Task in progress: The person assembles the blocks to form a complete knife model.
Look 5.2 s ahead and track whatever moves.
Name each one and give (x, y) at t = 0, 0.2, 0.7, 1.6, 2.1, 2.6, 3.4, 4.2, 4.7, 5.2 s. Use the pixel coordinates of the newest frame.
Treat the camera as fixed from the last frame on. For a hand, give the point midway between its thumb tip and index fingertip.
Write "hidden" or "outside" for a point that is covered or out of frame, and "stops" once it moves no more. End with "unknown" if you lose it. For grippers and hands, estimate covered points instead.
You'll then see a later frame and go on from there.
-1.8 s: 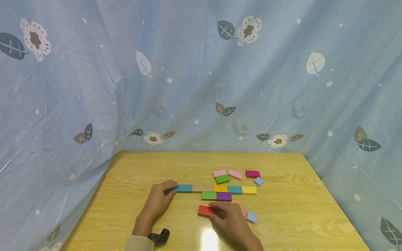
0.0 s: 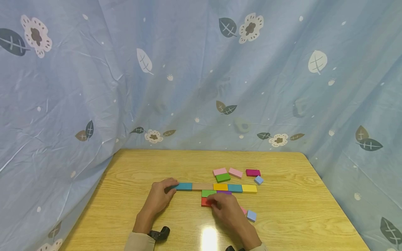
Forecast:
medium pink block: (244, 211) (244, 211) (244, 214) (242, 218) (239, 209) (228, 207) (226, 204) stops
right hand: (210, 205) (210, 205) (216, 205) (244, 215) (244, 208) (232, 207) (227, 207) (226, 205) (247, 185) (269, 171)

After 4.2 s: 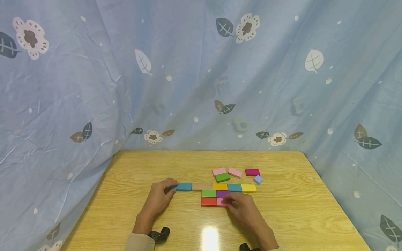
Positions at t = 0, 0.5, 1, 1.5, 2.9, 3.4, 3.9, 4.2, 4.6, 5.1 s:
magenta block: (252, 172) (252, 172) (252, 172) (252, 172) (267, 178) (265, 193) (230, 206) (215, 210) (211, 214) (209, 213)
right hand: (225, 204) (246, 184) (268, 170) (266, 167) (276, 178) (274, 195) (238, 205) (222, 212) (217, 216) (213, 217)

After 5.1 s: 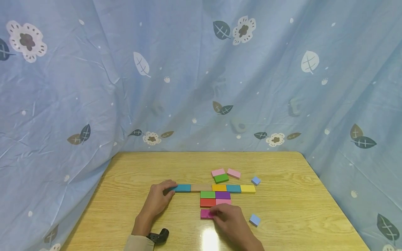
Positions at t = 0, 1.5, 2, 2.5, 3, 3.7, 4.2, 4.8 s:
light pink block: (234, 173) (234, 173) (234, 173) (234, 173) (234, 173) (235, 174) (239, 173) (254, 192)
left hand: (177, 190) (188, 188) (209, 207) (211, 212) stops
right hand: (212, 218) (214, 210) (240, 178) (243, 170) (241, 171) (239, 174) (245, 173) (259, 193)

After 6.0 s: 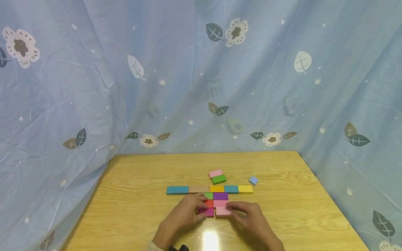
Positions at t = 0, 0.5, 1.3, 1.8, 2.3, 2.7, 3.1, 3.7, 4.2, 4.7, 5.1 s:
dark green block: (219, 179) (219, 179) (219, 179) (219, 179) (219, 179) (219, 179) (219, 179) (219, 179) (222, 178) (222, 178) (232, 179)
left hand: (209, 214) (209, 214) (209, 214) (209, 214) (209, 214) (215, 213) (222, 216) stops
right hand: (229, 212) (227, 213) (226, 213) (225, 213) (226, 212) (232, 193) (229, 176) (226, 178) (228, 176) (227, 177) (239, 180)

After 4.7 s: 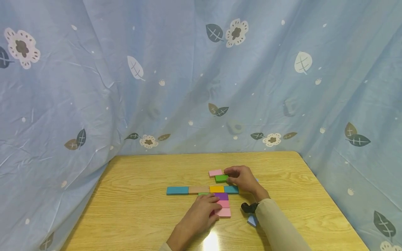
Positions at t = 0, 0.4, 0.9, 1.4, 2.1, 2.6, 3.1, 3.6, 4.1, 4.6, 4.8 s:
dark green block: (222, 178) (232, 180) (253, 192) (244, 193) (237, 197) stops
right hand: (227, 177) (239, 180) (259, 192) (250, 194) (242, 196) (241, 197) (241, 197) (240, 197) (239, 198) (236, 175) (232, 169)

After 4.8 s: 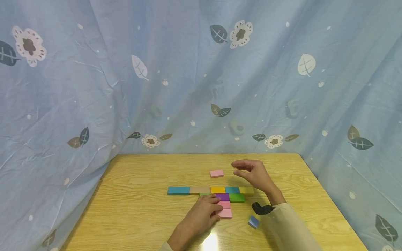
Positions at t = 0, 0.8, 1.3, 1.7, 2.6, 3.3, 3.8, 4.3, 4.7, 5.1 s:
light pink block: (217, 174) (217, 174) (217, 173) (217, 173) (259, 191) (251, 200) (241, 203) (238, 205) stops
right hand: (234, 170) (222, 168) (222, 171) (222, 171) (266, 191) (258, 201) (247, 203) (244, 205) stops

